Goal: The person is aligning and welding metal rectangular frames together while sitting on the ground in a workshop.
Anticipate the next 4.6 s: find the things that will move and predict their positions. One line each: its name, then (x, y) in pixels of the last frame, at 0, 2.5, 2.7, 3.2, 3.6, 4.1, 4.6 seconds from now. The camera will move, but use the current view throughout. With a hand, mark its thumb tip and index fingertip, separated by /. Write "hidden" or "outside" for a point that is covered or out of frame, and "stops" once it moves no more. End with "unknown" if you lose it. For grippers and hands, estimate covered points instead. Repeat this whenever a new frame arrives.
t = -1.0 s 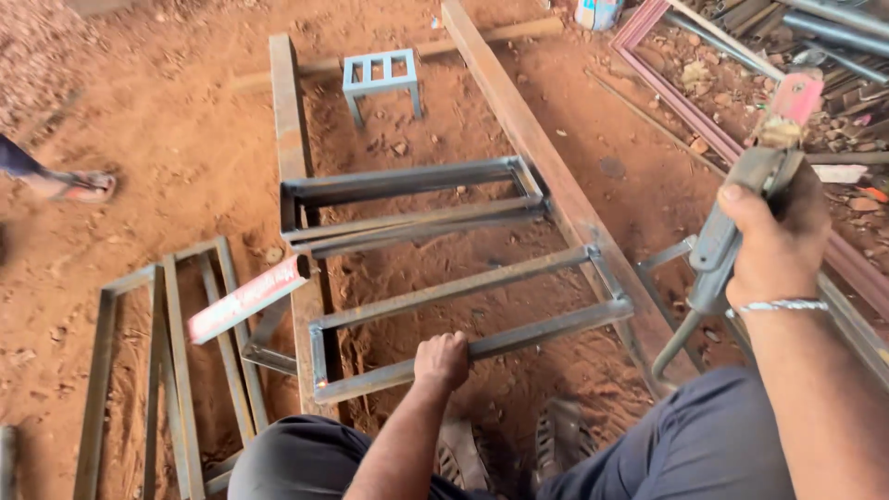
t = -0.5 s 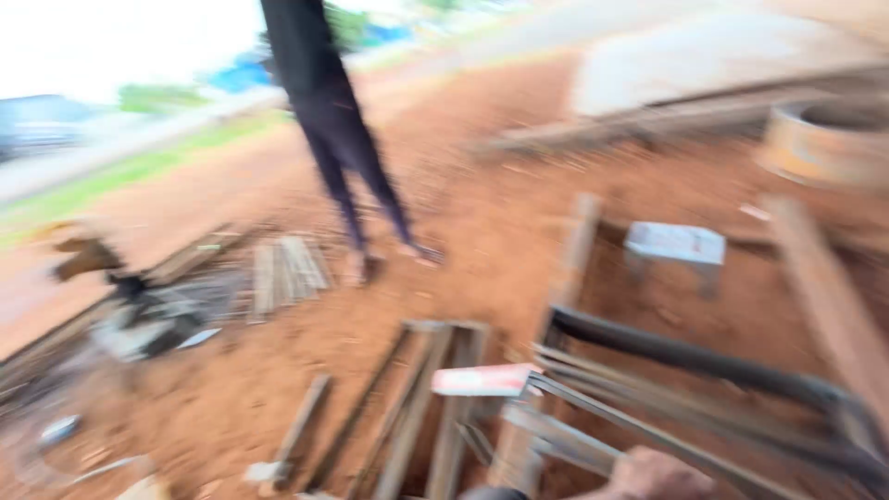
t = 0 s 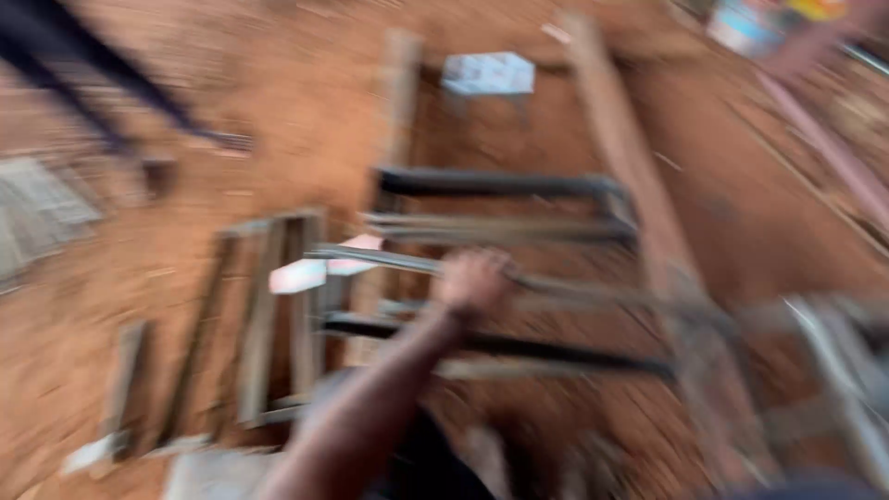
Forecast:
rectangular angle-iron frame: (514, 312) (562, 330) (559, 326) (546, 316) (531, 234) (512, 213) (516, 220)
left hand: (507, 286)/(505, 277) (561, 306)/(541, 280) (559, 300)/(539, 278) (542, 274)/(540, 271) (541, 198)/(540, 195) (540, 192)/(535, 184) (536, 191)/(531, 185)

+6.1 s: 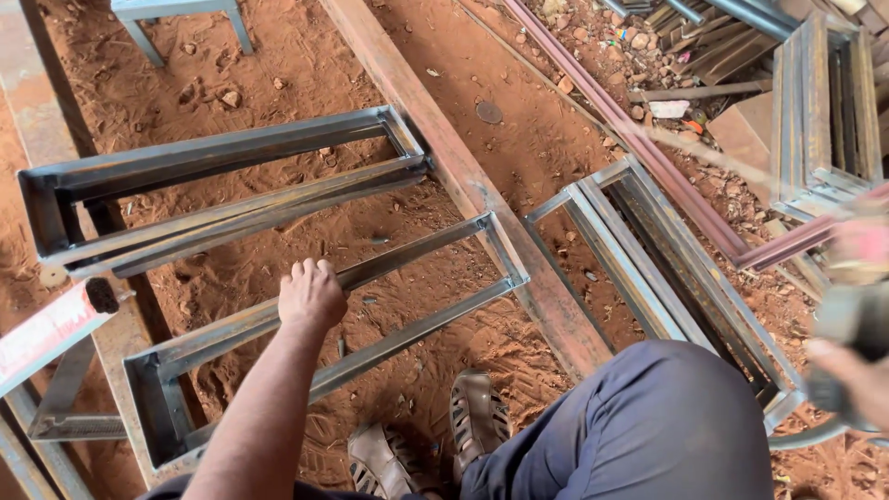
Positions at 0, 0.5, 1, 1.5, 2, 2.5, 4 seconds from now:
welding electrode holder with rod: (850, 312) (680, 295) (674, 291) (673, 290) (671, 292) (668, 290) (421, 267)
left hand: (341, 291)/(319, 276) (330, 290)/(322, 277) (335, 296)/(329, 277) (337, 295)/(329, 277) (335, 294)/(331, 279) (348, 302)/(329, 278) (378, 318)/(374, 309)
right hand: (798, 349)/(814, 322) (658, 354)/(719, 253) (678, 357)/(706, 254) (670, 355)/(700, 254) (679, 354)/(699, 251) (674, 351)/(699, 253) (429, 346)/(433, 273)

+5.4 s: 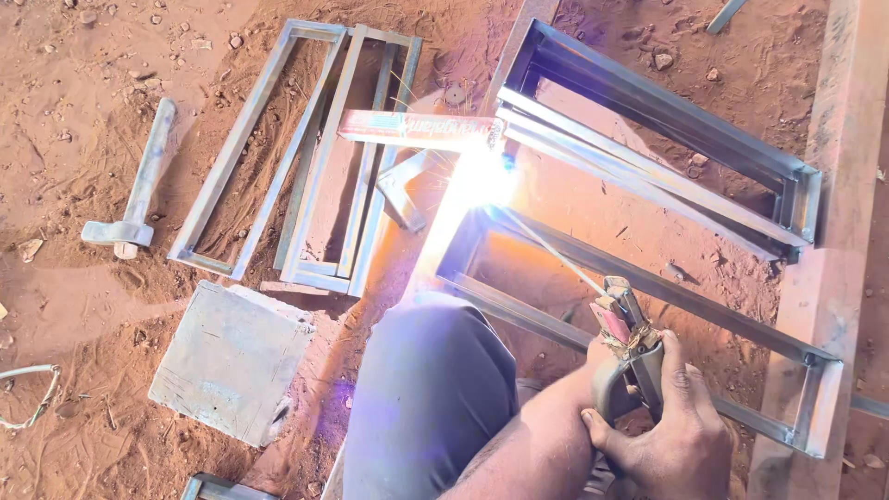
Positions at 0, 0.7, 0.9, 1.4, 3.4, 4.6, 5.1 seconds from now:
rectangular angle-iron frame: (639, 326) (638, 327) (645, 324) (631, 291) (601, 285) (603, 293) (604, 293)
welding electrode holder with rod: (628, 347) (631, 348) (651, 358) (649, 393) hidden outside outside
left hand: (567, 375)/(570, 363) (663, 363)/(663, 352) (659, 362)/(661, 352) (624, 349)/(618, 337) (668, 375)/(662, 361) (723, 378)/(678, 357) (724, 378)/(678, 360)
right hand: (586, 414)/(672, 330) (589, 413)/(674, 331) (605, 418)/(699, 337) (629, 468)/(689, 356) unknown

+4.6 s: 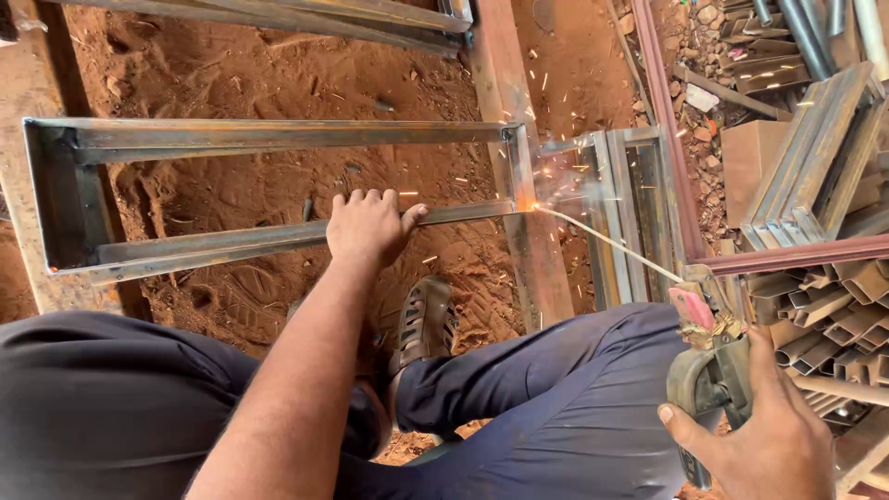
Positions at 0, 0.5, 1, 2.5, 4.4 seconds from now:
rectangular angle-iron frame: (282, 187) (283, 187) (284, 185) (283, 181) (318, 181)
welding electrode holder with rod: (711, 354) (712, 356) (706, 354) (701, 355) (740, 211)
left hand: (425, 207)/(387, 208) (426, 207)/(388, 211) (426, 206)/(388, 210) (387, 159)/(375, 195) (307, 131)/(280, 104)
right hand: (667, 409)/(750, 328) (670, 412)/(772, 329) (664, 408)/(757, 323) (658, 412)/(754, 333) (697, 234)/(734, 223)

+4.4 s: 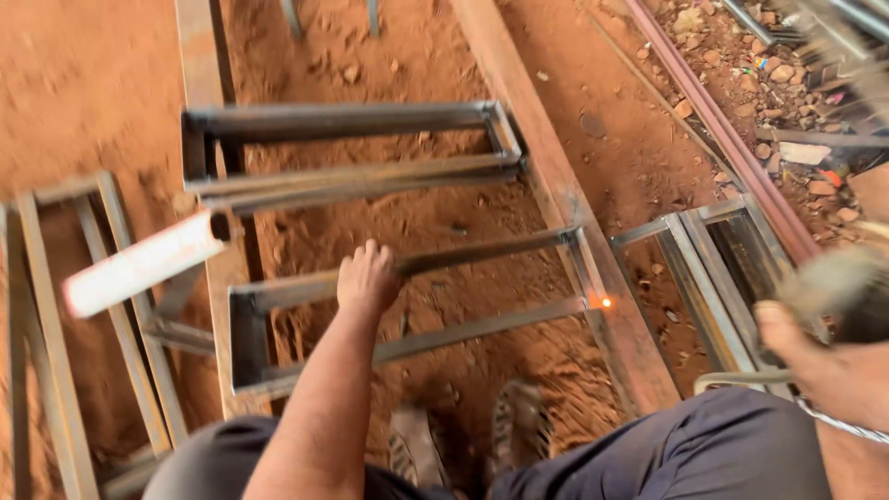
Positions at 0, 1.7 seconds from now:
rectangular angle-iron frame: (410, 308) (480, 154)
welding electrode holder with rod: (840, 299) outside
left hand: (400, 273)/(382, 257) (418, 210)/(416, 189)
right hand: (792, 329)/(840, 313) outside

